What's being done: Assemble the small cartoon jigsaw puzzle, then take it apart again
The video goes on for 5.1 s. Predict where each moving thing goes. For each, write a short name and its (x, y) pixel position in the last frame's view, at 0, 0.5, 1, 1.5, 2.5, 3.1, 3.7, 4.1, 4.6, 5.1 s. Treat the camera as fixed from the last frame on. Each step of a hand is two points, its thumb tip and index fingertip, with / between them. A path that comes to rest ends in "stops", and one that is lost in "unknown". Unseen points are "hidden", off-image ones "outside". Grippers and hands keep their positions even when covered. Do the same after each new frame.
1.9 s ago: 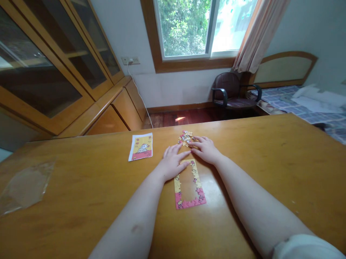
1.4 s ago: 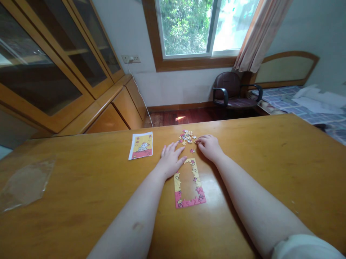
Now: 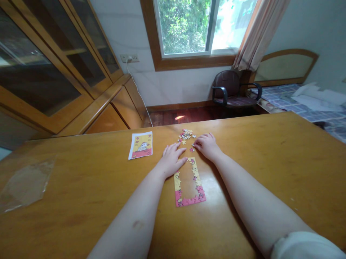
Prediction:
left hand: (187, 158)/(186, 150) (186, 159)/(186, 150) (188, 161)/(188, 150) (192, 164)/(194, 153) (183, 155)/(183, 151) (177, 152)/(181, 153) (178, 153)/(181, 147) (178, 153)/(181, 150) stops
right hand: (194, 145)/(194, 146) (195, 144)/(191, 144) (191, 150)/(189, 147) (198, 145)/(193, 146) (192, 146)/(189, 144) (187, 151)/(185, 143) (192, 142)/(188, 139) (193, 142)/(193, 146) (192, 141)/(191, 142) (196, 139)/(193, 140)

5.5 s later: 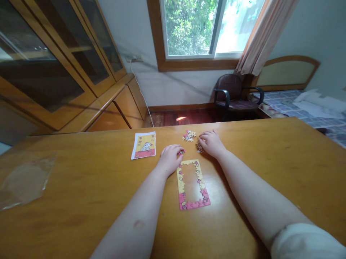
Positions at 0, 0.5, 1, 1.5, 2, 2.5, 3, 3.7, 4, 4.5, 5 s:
right hand: (198, 139)/(197, 142) (201, 138)/(201, 141) (195, 141)/(195, 144) (193, 145)/(191, 135) (188, 150)/(185, 141) (187, 149)/(185, 142) (192, 143)/(191, 145) (192, 144)/(189, 145) (193, 141)/(192, 145) (191, 144)/(189, 139) (194, 141)/(193, 137)

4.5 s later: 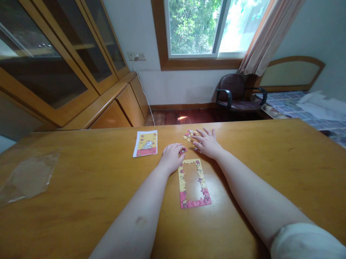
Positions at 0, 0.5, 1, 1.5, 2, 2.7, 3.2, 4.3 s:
right hand: (193, 143)/(191, 139) (195, 140)/(194, 137) (197, 138)/(198, 137) (196, 139)/(195, 139) (189, 148)/(185, 146) (189, 147)/(188, 136) (190, 147)/(189, 141) (189, 144)/(188, 140)

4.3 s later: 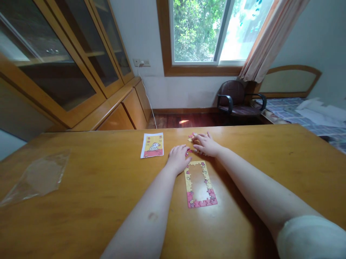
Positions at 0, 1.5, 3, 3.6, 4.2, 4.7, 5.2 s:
bunch of loose jigsaw pieces: (194, 138) (202, 151) (202, 151) (202, 151) (202, 151) (202, 151) (203, 149)
left hand: (191, 157)/(190, 149) (190, 157)/(189, 149) (191, 157)/(190, 149) (191, 157)/(189, 149) (190, 156)/(186, 143) (190, 156)/(184, 142) (191, 156)/(193, 148)
right hand: (193, 146)/(192, 142) (202, 141)/(198, 134) (199, 142)/(198, 141) (198, 143)/(197, 140) (190, 143)/(187, 138) (189, 144)/(187, 138) (206, 155)/(204, 143)

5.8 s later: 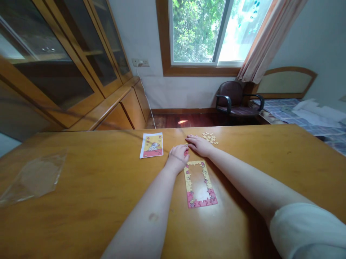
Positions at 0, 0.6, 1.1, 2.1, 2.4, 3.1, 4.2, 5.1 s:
left hand: (188, 155)/(189, 150) (190, 157)/(190, 147) (185, 150)/(184, 145) (182, 150)/(185, 148) (181, 149)/(184, 148) (175, 155)/(176, 155) (176, 164)/(178, 158) (178, 158)/(177, 158)
right hand: (188, 145)/(185, 139) (187, 145)/(181, 142) (185, 144)/(180, 141) (203, 151)/(199, 150) (192, 169)/(185, 158) (195, 159)/(193, 158) (195, 163)/(194, 162) (194, 161)/(194, 162)

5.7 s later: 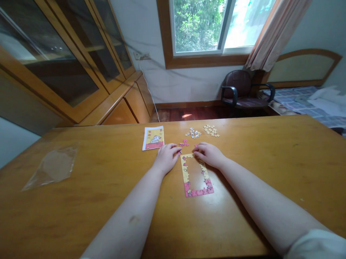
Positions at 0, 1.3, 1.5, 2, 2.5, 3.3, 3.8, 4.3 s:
pink patterned puzzle piece: (180, 152) (180, 152) (180, 153) (184, 155) (188, 157) (191, 177) (191, 182) (191, 182)
left hand: (179, 153)/(182, 150) (179, 154)/(182, 152) (179, 155)/(180, 153) (184, 155)/(182, 154) (187, 157)/(182, 158) (187, 173)/(191, 155) (182, 160)/(184, 160) (182, 160)/(184, 160)
right hand: (195, 153)/(194, 154) (195, 153)/(193, 154) (195, 153)/(193, 154) (193, 156)/(192, 153) (191, 161)/(189, 156) (193, 178)/(193, 176) (195, 183)/(194, 181) (195, 183)/(193, 180)

